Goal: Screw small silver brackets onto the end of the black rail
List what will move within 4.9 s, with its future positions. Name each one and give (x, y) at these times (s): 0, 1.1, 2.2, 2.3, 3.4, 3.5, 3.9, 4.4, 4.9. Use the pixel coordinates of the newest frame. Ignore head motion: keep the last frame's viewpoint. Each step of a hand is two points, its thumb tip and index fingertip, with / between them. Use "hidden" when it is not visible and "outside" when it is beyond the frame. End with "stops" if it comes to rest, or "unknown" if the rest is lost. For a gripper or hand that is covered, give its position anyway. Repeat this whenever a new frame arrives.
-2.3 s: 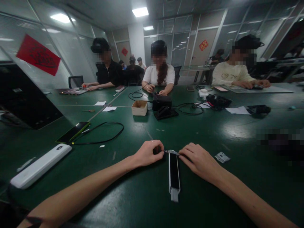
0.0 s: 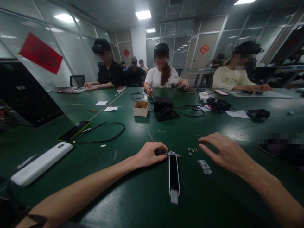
small silver bracket: (205, 167) (165, 167) (159, 154) (160, 154) hidden hidden hidden hidden hidden
small silver bracket: (222, 160) (222, 160) (222, 160) (222, 160) hidden hidden hidden (187, 154) (185, 152)
left hand: (166, 157)/(168, 152) (169, 159)/(171, 156) (161, 149)/(159, 148) (162, 149)/(159, 148) (161, 155)/(163, 154) stops
right hand: (201, 146)/(197, 143) (177, 167)/(169, 167) (186, 157)/(182, 156) (183, 159)/(180, 158) (218, 155)/(218, 154) (220, 157)/(218, 157) (217, 153)/(219, 154) (189, 152)/(180, 146) (186, 153)/(178, 147)

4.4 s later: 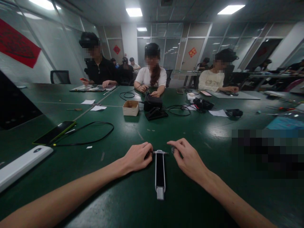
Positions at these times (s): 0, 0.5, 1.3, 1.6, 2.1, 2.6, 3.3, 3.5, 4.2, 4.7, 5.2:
small silver bracket: (173, 151) (172, 149) (172, 153) (172, 153) (171, 154) (169, 156) stops
right hand: (175, 149)/(167, 144) (172, 150)/(166, 145) (171, 154)/(167, 151) (170, 155)/(166, 151) (169, 155)/(167, 153) (168, 155)/(166, 155) (168, 154)/(166, 154) (172, 150)/(171, 150) (185, 148)/(183, 149) (184, 148)/(182, 149) (179, 149)/(179, 151)

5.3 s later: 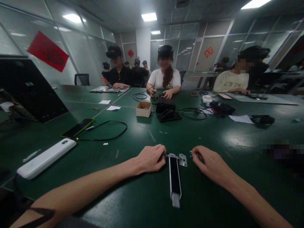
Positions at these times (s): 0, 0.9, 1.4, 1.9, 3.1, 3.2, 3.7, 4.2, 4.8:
right hand: (192, 155)/(191, 157) (184, 160)/(179, 158) (184, 161)/(179, 157) (183, 160)/(180, 158) (191, 152)/(186, 146) (195, 151)/(191, 145) (197, 153)/(192, 151) (194, 154)/(189, 150) (196, 153)/(192, 148)

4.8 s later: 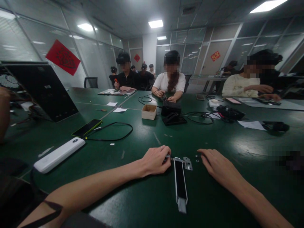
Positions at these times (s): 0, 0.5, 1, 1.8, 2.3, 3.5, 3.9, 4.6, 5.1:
left hand: (169, 159)/(169, 156) (180, 175)/(174, 162) (177, 167)/(175, 163) (173, 164)/(175, 161) (174, 165)/(175, 161) (169, 161)/(172, 157) stops
right hand: (202, 157)/(198, 152) (186, 161)/(182, 157) (181, 162)/(177, 160) (181, 162)/(177, 159) (179, 162)/(177, 161) (189, 164)/(185, 162) stops

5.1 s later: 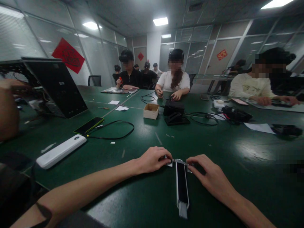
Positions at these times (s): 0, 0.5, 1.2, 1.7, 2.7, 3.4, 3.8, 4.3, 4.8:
right hand: (191, 167)/(186, 164) (190, 166)/(186, 164) (201, 164)/(196, 159) (200, 164)/(200, 165) (193, 166)/(189, 162) (193, 165)/(189, 163) (192, 167)/(187, 164) stops

